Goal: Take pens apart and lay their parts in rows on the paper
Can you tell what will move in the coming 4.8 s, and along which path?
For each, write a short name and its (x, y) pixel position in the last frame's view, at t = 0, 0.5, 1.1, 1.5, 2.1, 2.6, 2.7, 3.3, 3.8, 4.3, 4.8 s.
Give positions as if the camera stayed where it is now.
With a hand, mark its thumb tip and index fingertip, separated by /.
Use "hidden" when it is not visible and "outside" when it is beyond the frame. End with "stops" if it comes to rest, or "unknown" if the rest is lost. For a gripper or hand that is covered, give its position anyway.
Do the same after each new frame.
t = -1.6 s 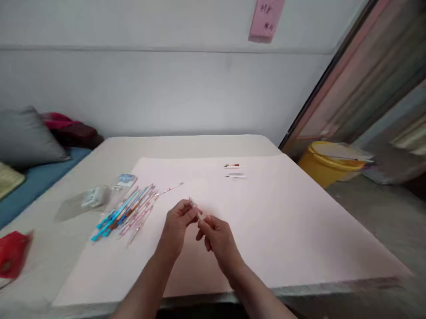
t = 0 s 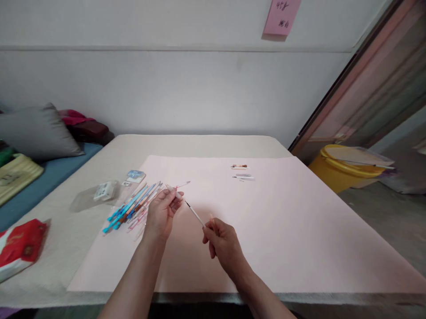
white pen with dark tip: (196, 215) (197, 215) (207, 213) (208, 214) (205, 213) (203, 212) (205, 212) (208, 213) (208, 213) (208, 209) (212, 210)
translucent pen grip section: (174, 191) (178, 194) (200, 200) (201, 201) (197, 198) (195, 197) (198, 198) (201, 200) (201, 200) (201, 199) (201, 203)
peach and clear pen cap: (211, 217) (211, 217) (218, 212) (219, 212) (217, 213) (216, 212) (217, 212) (219, 212) (219, 212) (220, 209) (222, 207)
left hand: (176, 191)/(176, 191) (179, 192)/(180, 191) (207, 207)/(207, 206) (207, 208)/(209, 208) (202, 203)/(204, 204) (200, 203)/(202, 205) (204, 205)/(205, 206) (208, 208)/(209, 211) (208, 207)/(209, 211) (204, 204)/(204, 198) (202, 203)/(204, 199)
right hand: (205, 226)/(209, 236) (205, 226)/(209, 236) (210, 221)/(212, 228) (210, 220)/(213, 231) (208, 221)/(212, 230) (208, 221)/(211, 230) (209, 220)/(211, 228) (211, 221)/(213, 228) (211, 221)/(213, 228) (214, 217)/(216, 225) (218, 216)/(220, 224)

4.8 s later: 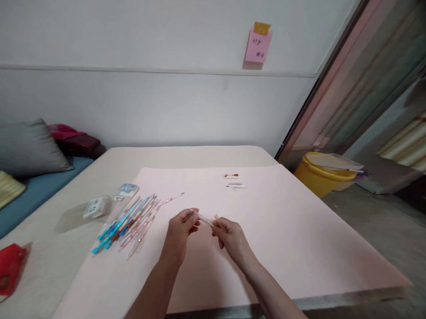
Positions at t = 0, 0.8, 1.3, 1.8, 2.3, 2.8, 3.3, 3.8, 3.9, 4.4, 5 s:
white pen with dark tip: (206, 221) (209, 216) (210, 218) (213, 216) (213, 218) (214, 219) (213, 216) (209, 214) (207, 212) (209, 212) (215, 217)
translucent pen grip section: (196, 214) (193, 213) (199, 215) (203, 213) (204, 213) (204, 213) (202, 212) (197, 211) (195, 210) (195, 213) (207, 218)
peach and clear pen cap: (216, 217) (235, 213) (230, 218) (231, 218) (225, 219) (227, 218) (231, 212) (232, 209) (233, 208) hidden hidden
left hand: (197, 214)/(199, 210) (191, 210)/(191, 209) (199, 212)/(201, 214) (204, 211)/(204, 216) (207, 211)/(207, 211) (208, 212)/(207, 212) (202, 211)/(201, 211) (195, 209)/(195, 210) (193, 208)/(193, 210) (198, 211)/(197, 212) (210, 218)/(207, 217)
right hand: (213, 226)/(215, 234) (225, 214)/(227, 216) (219, 217)/(221, 219) (223, 215)/(223, 220) (219, 217)/(218, 224) (219, 218)/(219, 223) (223, 215)/(223, 221) (226, 212)/(221, 215) (230, 211)/(224, 216) (233, 220)/(222, 211) (218, 226)/(216, 222)

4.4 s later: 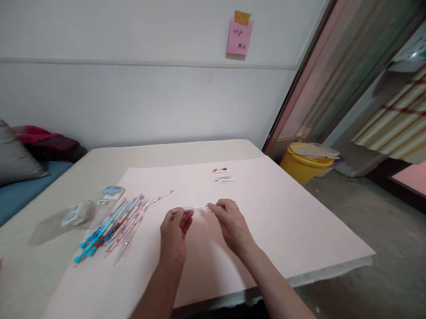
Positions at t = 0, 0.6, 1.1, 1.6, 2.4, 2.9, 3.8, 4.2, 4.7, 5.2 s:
white pen with dark tip: (195, 208) (201, 212) (212, 209) (200, 207) (217, 208) (219, 204) (198, 214) (204, 211) (208, 204) (237, 188)
translucent pen grip section: (181, 210) (194, 214) (198, 212) (186, 210) (187, 212) (190, 212) (184, 218) (186, 220) hidden hidden
left hand: (184, 208)/(183, 209) (196, 214)/(194, 213) (200, 213)/(199, 211) (187, 209)/(185, 208) (189, 211)/(190, 212) (195, 214)/(194, 213) (187, 218)/(184, 215) (180, 214)/(179, 212) (189, 216)/(190, 213) (189, 217)/(191, 218)
right hand: (218, 214)/(208, 205) (205, 221)/(202, 217) (212, 211)/(211, 209) (217, 211)/(218, 209) (228, 203)/(226, 207) (228, 199)/(226, 203) (206, 217)/(209, 214) (213, 214)/(209, 212) (213, 213)/(212, 214) (238, 198)/(239, 199)

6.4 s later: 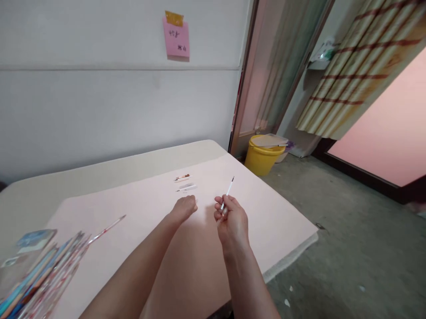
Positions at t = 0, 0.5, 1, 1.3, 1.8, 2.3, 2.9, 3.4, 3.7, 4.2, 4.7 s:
white pen with dark tip: (228, 191) (228, 191) (212, 194) (197, 209) (193, 208) (193, 208) (193, 208) (193, 208) (193, 208) (192, 209) (189, 207)
peach and clear pen cap: hidden hidden hidden hidden (198, 202) (203, 208) (208, 216) (195, 194) (194, 196) (191, 199) (191, 199)
left hand: (194, 204)/(194, 203) (200, 202)/(196, 199) (189, 201)/(190, 202) (177, 220)/(178, 218) (158, 276)/(161, 275) (160, 283)/(167, 283) (156, 283)/(165, 282) (153, 284)/(163, 282) (154, 283)/(163, 282) (153, 288)/(160, 286) (146, 295)/(155, 289)
right hand: (224, 195)/(226, 198) (223, 196)/(225, 198) (215, 198)/(213, 199) (209, 209)/(205, 210) (204, 203)/(200, 203) unknown

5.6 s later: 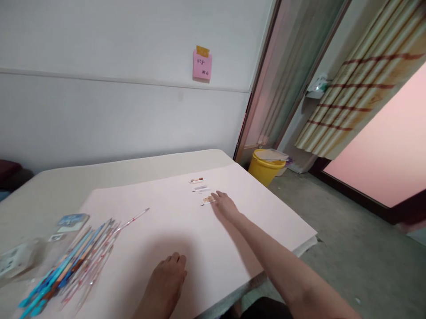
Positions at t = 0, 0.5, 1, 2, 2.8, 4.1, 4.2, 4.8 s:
pink patterned pen: (132, 220) (132, 220) (132, 220) (137, 217) (168, 241) (176, 235) (178, 232) (181, 228)
translucent pen grip section with metal tip: (145, 211) (145, 211) (145, 211) (145, 210) (154, 231) (164, 230) (165, 229) (168, 228)
left hand: (179, 270)/(185, 268) (182, 266)/(188, 265) (181, 267)/(187, 266) (139, 220)/(139, 221) (160, 233)/(164, 226) (159, 227)/(161, 225) (161, 227)/(163, 224) (163, 228)/(164, 224)

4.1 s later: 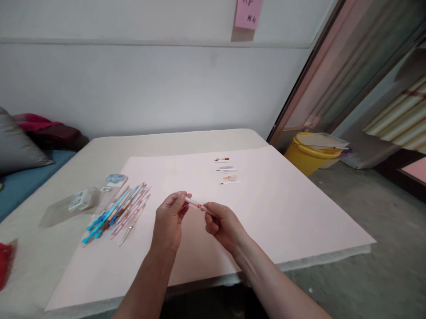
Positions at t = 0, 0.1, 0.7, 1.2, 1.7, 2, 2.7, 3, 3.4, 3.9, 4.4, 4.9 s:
pink patterned pen: (199, 206) (201, 203) (204, 201) (202, 199) (200, 202) (198, 204) (197, 202) (197, 204) (198, 203) (195, 203) (196, 203) (205, 196)
translucent pen grip section with metal tip: (188, 199) (189, 199) (192, 198) (190, 198) (187, 198) (185, 200) (183, 195) (182, 198) (182, 197) (173, 195) (162, 191) (157, 191)
left hand: (184, 195)/(186, 194) (186, 196)/(187, 194) (188, 197)/(188, 194) (186, 197)/(186, 194) (183, 196)/(184, 195) (185, 196)/(184, 196) (192, 199)/(190, 190) (191, 199)/(187, 194) (191, 199)/(187, 193) (183, 195)/(182, 197) (170, 190)/(169, 192) (167, 191)/(165, 190)
right hand: (208, 202)/(206, 211) (210, 202)/(211, 209) (217, 196)/(218, 202) (215, 198)/(217, 201) (210, 203)/(215, 203) (209, 202)/(211, 204) (209, 203)/(212, 205) (208, 204)/(212, 206) (209, 204)/(213, 205) (209, 203)/(213, 206) (208, 204)/(213, 206) (217, 199)/(221, 201)

